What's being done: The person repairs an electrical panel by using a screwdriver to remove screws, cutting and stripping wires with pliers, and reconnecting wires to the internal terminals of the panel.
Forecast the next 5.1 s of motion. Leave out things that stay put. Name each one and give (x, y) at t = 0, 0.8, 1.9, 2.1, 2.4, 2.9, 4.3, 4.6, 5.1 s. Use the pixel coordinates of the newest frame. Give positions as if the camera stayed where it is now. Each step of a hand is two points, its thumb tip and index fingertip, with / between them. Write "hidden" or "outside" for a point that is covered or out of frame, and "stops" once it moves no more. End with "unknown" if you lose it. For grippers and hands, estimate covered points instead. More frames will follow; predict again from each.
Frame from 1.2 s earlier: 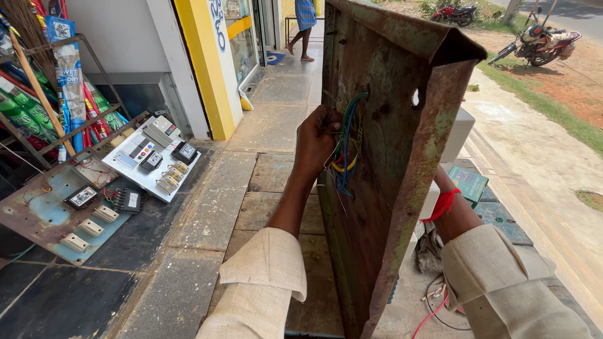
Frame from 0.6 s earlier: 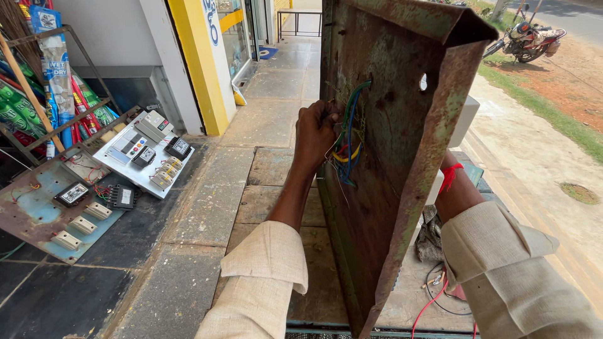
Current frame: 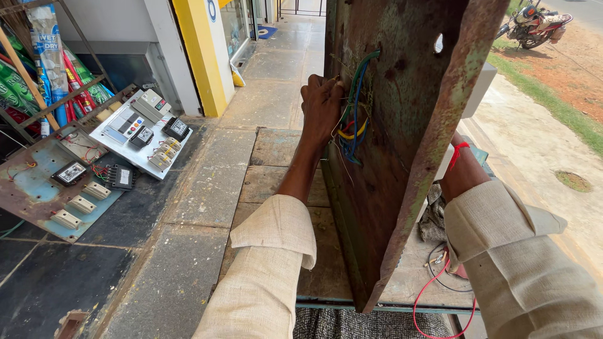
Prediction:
rusty metal electrical panel: (391, 132) (392, 129) (380, 133) (375, 130) (368, 131) (370, 133) (353, 141) (354, 141) (359, 141)
left hand: (341, 85)/(341, 89) (339, 89)/(338, 94) (335, 85)/(334, 89) (333, 86)/(332, 87) (331, 87)/(331, 88) (331, 88)/(331, 91) (328, 90)/(325, 94) (326, 88)/(325, 92) (328, 83)/(326, 92)
right hand: (390, 93)/(381, 83) (380, 81)/(373, 70) (386, 103)/(382, 91) (378, 90)/(374, 78) (372, 74)/(368, 64) (372, 73)/(369, 62) (366, 74)/(364, 64) stops

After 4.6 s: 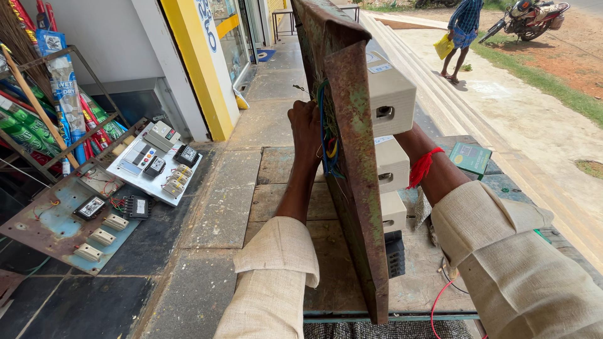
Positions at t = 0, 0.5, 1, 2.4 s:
right hand: (357, 91)/(356, 80) (357, 91)/(356, 82) (354, 91)/(353, 82) (357, 112)/(353, 107)

